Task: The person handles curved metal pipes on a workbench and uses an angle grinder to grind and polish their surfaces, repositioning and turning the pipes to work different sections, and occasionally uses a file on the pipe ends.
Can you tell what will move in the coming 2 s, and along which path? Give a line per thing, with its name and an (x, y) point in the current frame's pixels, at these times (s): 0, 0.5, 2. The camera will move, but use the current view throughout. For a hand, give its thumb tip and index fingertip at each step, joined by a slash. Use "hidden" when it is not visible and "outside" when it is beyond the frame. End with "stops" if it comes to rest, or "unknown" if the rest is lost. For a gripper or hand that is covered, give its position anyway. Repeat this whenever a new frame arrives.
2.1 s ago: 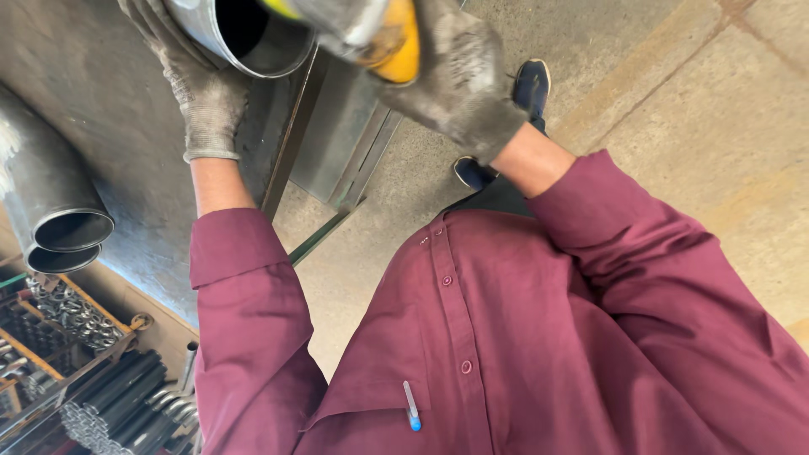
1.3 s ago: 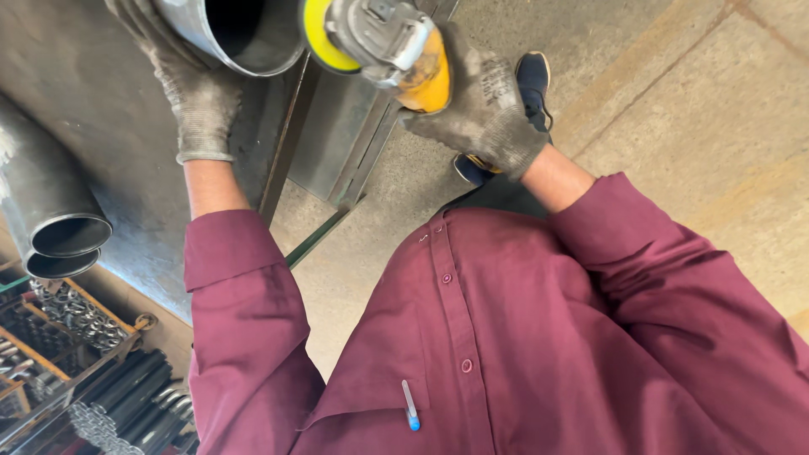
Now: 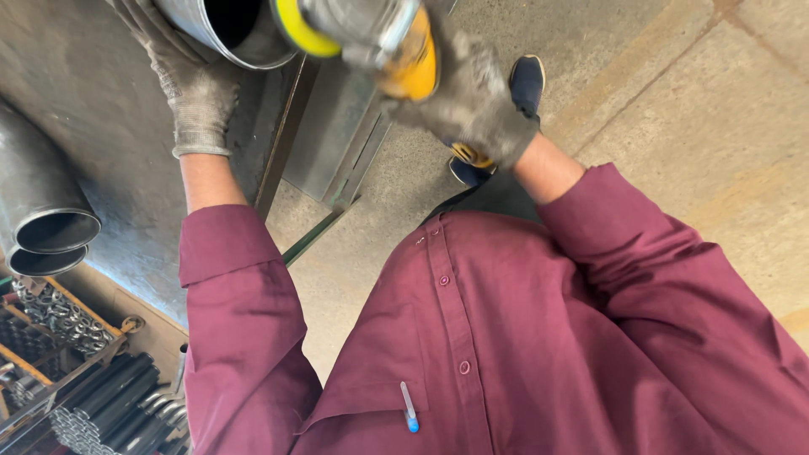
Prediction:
bent steel pipe: (225, 25) (225, 24) (207, 42)
yellow angle grinder: (398, 53) (354, 129) (416, 77)
left hand: (238, 48)/outside (228, 49)/outside (404, 196)/(392, 170)
right hand: (384, 110)/(393, 26) (357, 182)/(360, 98) (420, 48)/(381, 11)

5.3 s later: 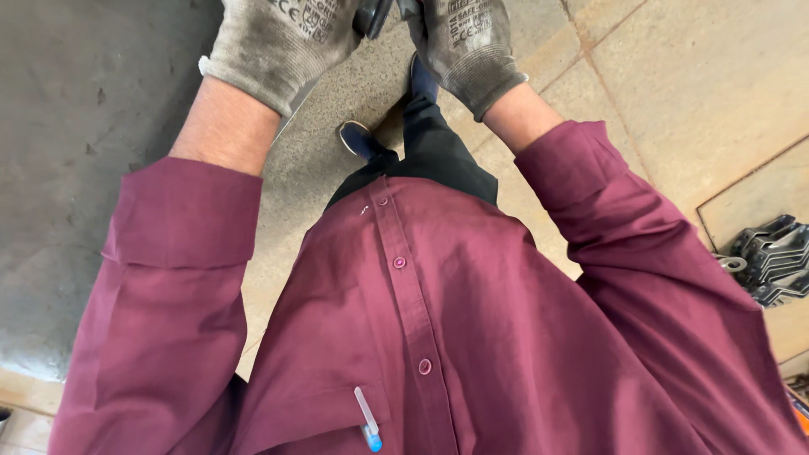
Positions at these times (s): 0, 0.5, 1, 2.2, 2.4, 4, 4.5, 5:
bent steel pipe: hidden hidden (359, 19) outside outside outside outside outside
red-handled deburring tool: hidden (406, 31) (383, 73) hidden hidden (336, 60) outside hidden
right hand: (418, 10)/outside (393, 35)/(412, 22) (377, 82)/(384, 91) outside outside (330, 39)/outside outside outside

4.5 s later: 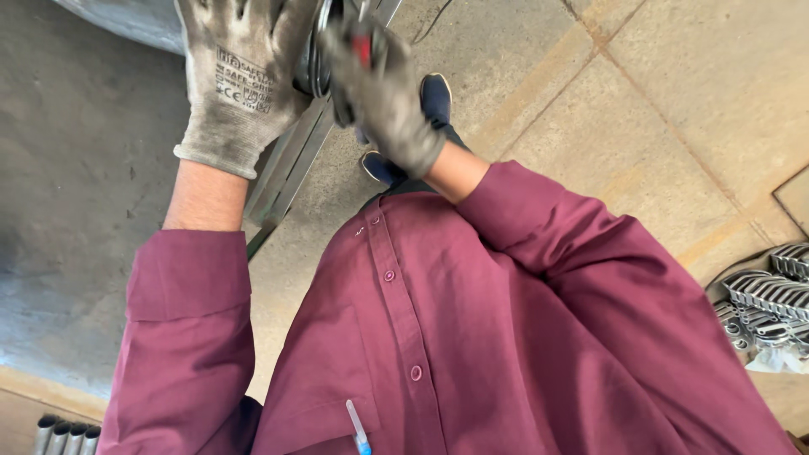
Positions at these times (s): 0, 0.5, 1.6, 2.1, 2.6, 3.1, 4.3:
bent steel pipe: (145, 20) (146, 20) outside outside outside outside outside
red-handled deburring tool: (363, 48) hidden hidden outside stops
left hand: (307, 79)/outside (290, 67)/outside (314, 50)/outside (273, 81)/(194, 24) (181, 199)/(126, 166) (126, 236)/(31, 233) (179, 236)/(153, 232)
right hand: (338, 62)/(338, 55) (356, 16)/(358, 2) unknown

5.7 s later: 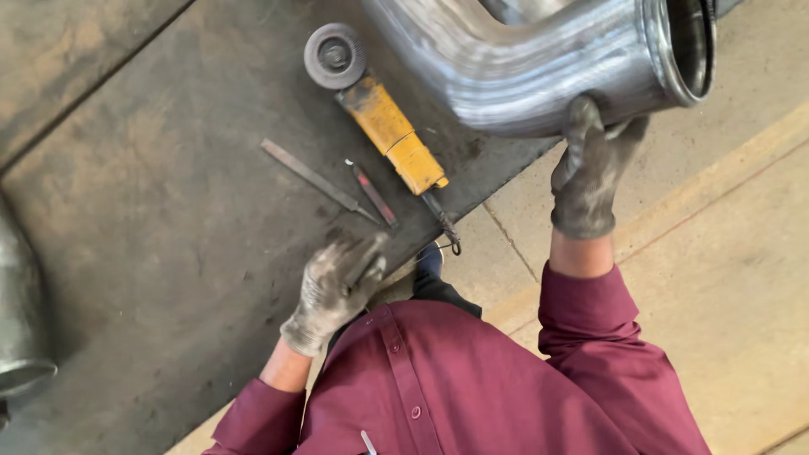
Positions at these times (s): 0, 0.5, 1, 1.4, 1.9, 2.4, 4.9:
bent steel pipe: (499, 76) (194, 225) (196, 298) (191, 297) (185, 301) (246, 318) hidden
left hand: (383, 265)/(381, 232) (259, 282)/(165, 235) (243, 329)/(184, 303) (264, 353)/(229, 308) (254, 322)/(279, 292) (250, 348)/(243, 303) unknown
right hand: (591, 116)/(627, 76) (250, 344)/(276, 243) (257, 358)/(263, 284) (280, 357)/(290, 304) (345, 342)/(343, 309) (319, 335)/(304, 306) (359, 357)/(362, 332)

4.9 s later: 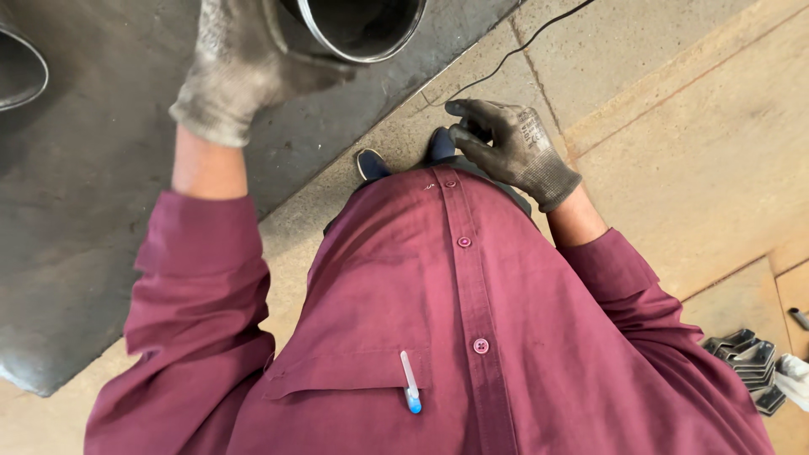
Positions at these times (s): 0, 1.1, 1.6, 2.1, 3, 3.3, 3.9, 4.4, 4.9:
bent steel pipe: hidden (323, 49) (242, 58) (219, 55) (219, 55) (219, 55) (219, 55) (242, 46) (254, 45)
yellow angle grinder: hidden hidden hidden outside (656, 152) (561, 342) (605, 244) (431, 147) (378, 119)
right hand: (452, 136)/(451, 105) (432, 143)/(427, 109) (420, 114)/(410, 79) outside (632, 216)/(661, 103) (580, 452)/(535, 305) (501, 259)/(606, 235) (398, 192)/(460, 125) (366, 160)/(401, 81)

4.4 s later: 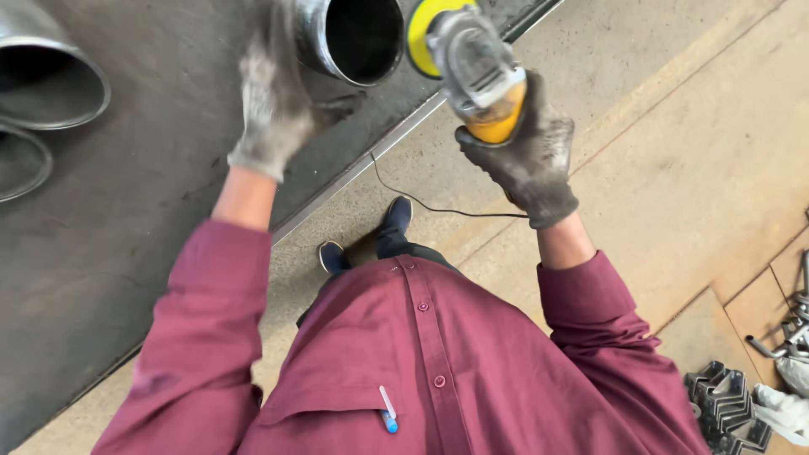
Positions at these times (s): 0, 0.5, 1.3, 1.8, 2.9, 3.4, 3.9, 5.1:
bent steel pipe: (344, 35) (340, 46) (340, 48) (344, 50) (344, 60) (344, 61) (341, 55) (311, 13)
yellow angle grinder: (487, 95) (455, 67) (477, 71) (479, 80) (473, 137) (483, 125) (469, 163) outside
left hand: (354, 102)/(284, 5) (349, 87)/outside (353, 89)/outside (352, 89)/(308, 9) (347, 93)/(312, 33) (354, 90)/(315, 31) (348, 89)/(305, 22) (574, 98)/(537, 27)
right hand: (459, 135)/(507, 75) (439, 107)/(479, 32) (455, 117)/(496, 47) (458, 126)/(497, 52) (462, 180)/(482, 115) (462, 167)/(485, 86) (453, 204)/(461, 132) outside

